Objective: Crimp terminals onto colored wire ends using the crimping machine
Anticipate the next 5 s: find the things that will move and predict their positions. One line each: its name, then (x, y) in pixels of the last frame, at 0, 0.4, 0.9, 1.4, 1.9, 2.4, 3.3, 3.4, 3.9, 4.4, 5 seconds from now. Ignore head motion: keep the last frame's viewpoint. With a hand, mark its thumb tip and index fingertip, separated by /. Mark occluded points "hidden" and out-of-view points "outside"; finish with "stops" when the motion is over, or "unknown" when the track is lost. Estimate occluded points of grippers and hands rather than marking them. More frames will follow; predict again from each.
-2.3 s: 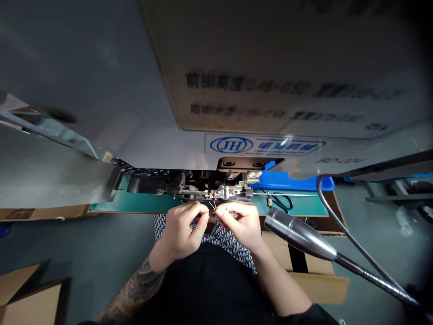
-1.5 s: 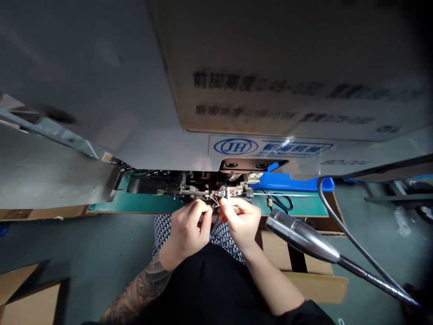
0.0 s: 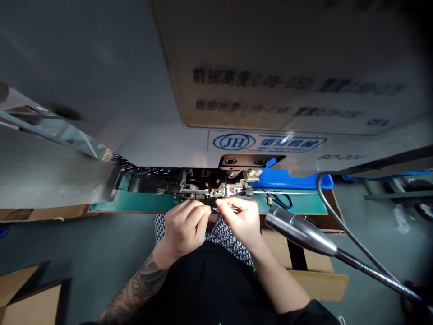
short multicolored wire harness: (212, 209) (212, 209) (213, 206) (215, 203) (214, 203) (215, 204) (212, 202) (212, 202) (213, 219) (200, 220) (206, 224)
left hand: (205, 210)/(210, 212) (205, 209)/(208, 214) (206, 208)/(208, 216) (207, 207)/(209, 213) (207, 207)/(209, 213) (208, 207)/(209, 214) (203, 205)/(206, 210) (203, 205)/(206, 211) (211, 220)/(210, 226) (202, 220)/(198, 228) (207, 225)/(205, 231)

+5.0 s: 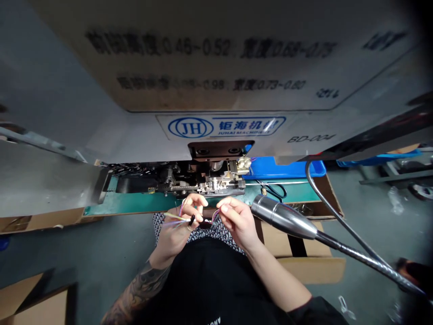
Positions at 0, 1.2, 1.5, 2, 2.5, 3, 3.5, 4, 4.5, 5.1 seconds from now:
short multicolored wire harness: (200, 219) (245, 163) hidden hidden hidden hidden hidden hidden hidden hidden
short multicolored wire harness: hidden hidden (249, 160) (233, 189) (217, 217) (201, 246) (207, 245) (216, 241) hidden hidden
red plastic stool: hidden hidden hidden hidden (219, 221) (219, 221) (219, 221) (219, 221) (219, 227) (220, 240)
left hand: (199, 220)/(199, 226) (200, 231)/(198, 242) (192, 233)/(192, 242) (195, 236)/(192, 240) (196, 242)/(198, 246) (180, 238)/(180, 225) (174, 240)/(175, 229) (175, 235)/(177, 225) (171, 247)/(171, 237) (194, 278)/(193, 275)
right hand: (218, 207)/(217, 211) (246, 155)/(250, 160) (251, 155)/(254, 159) unknown

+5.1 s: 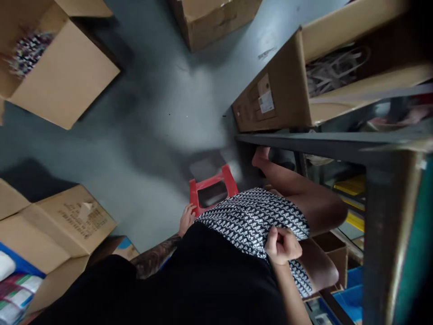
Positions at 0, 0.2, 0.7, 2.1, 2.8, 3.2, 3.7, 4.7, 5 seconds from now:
red plastic stool: (212, 191) (212, 193) (219, 174) stops
left hand: (199, 211)/(198, 206) (197, 211)/(196, 206) (238, 180)/(236, 180) outside outside outside outside outside outside
right hand: (274, 227)/(273, 231) (272, 224)/(271, 229) (257, 213)/(252, 216) outside outside outside outside outside outside

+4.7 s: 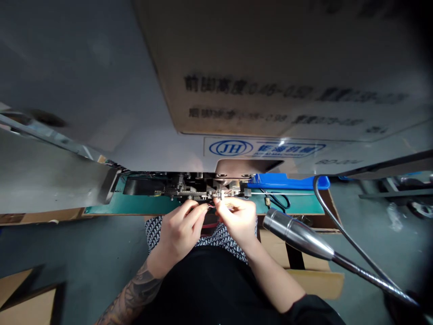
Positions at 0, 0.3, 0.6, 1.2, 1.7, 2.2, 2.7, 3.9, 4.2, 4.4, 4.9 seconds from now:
left hand: (203, 209)/(208, 207) (203, 212)/(208, 214) (205, 214)/(208, 223) (204, 208)/(209, 211) (203, 207)/(207, 210) (200, 211)/(205, 211) (199, 206)/(203, 205) (199, 211)/(204, 211) (201, 213)/(205, 216) (201, 213)/(204, 218) (204, 207)/(209, 208)
right hand: (214, 198)/(214, 211) (214, 205)/(214, 213) (216, 210)/(217, 215) (220, 197)/(219, 208) (218, 196)/(219, 211) (216, 207)/(218, 215) (217, 195)/(221, 215) (212, 205)/(211, 210) (213, 213)/(209, 213) (215, 212)/(211, 215) (222, 198)/(220, 205)

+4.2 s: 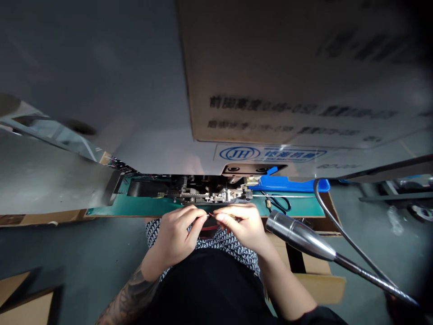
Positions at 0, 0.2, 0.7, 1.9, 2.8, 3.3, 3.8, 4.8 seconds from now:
short multicolored wire harness: (210, 215) (212, 213) (217, 208) (214, 213) (219, 208) (219, 208) (221, 220) (225, 228)
left hand: (203, 215)/(207, 218) (203, 215)/(206, 220) (206, 209)/(211, 210) (207, 216)/(210, 220) (212, 209)/(216, 214) (212, 209)/(215, 213) (213, 223)/(218, 227) (216, 231)/(221, 232)
right hand: (215, 215)/(211, 215) (217, 214)/(213, 217) (224, 200)/(222, 208) unknown

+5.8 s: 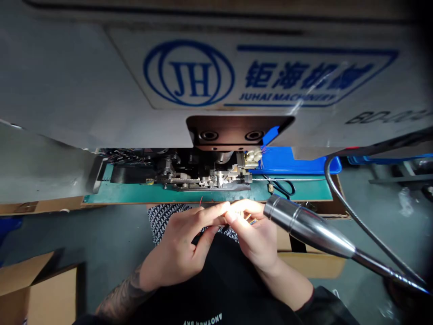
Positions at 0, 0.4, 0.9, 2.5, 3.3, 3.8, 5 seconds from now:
short multicolored wire harness: (227, 218) (227, 219) (227, 218) (210, 232) (213, 237) (216, 230) (216, 228)
black-handled scissors: (278, 187) (278, 187) (278, 187) hidden (253, 229) (241, 231) (243, 232)
left hand: (214, 225)/(227, 203) (216, 225)/(232, 203) (215, 224)/(233, 200) (211, 217)/(212, 221) (212, 220)/(209, 228) (213, 218)/(214, 222) (211, 217)/(215, 220)

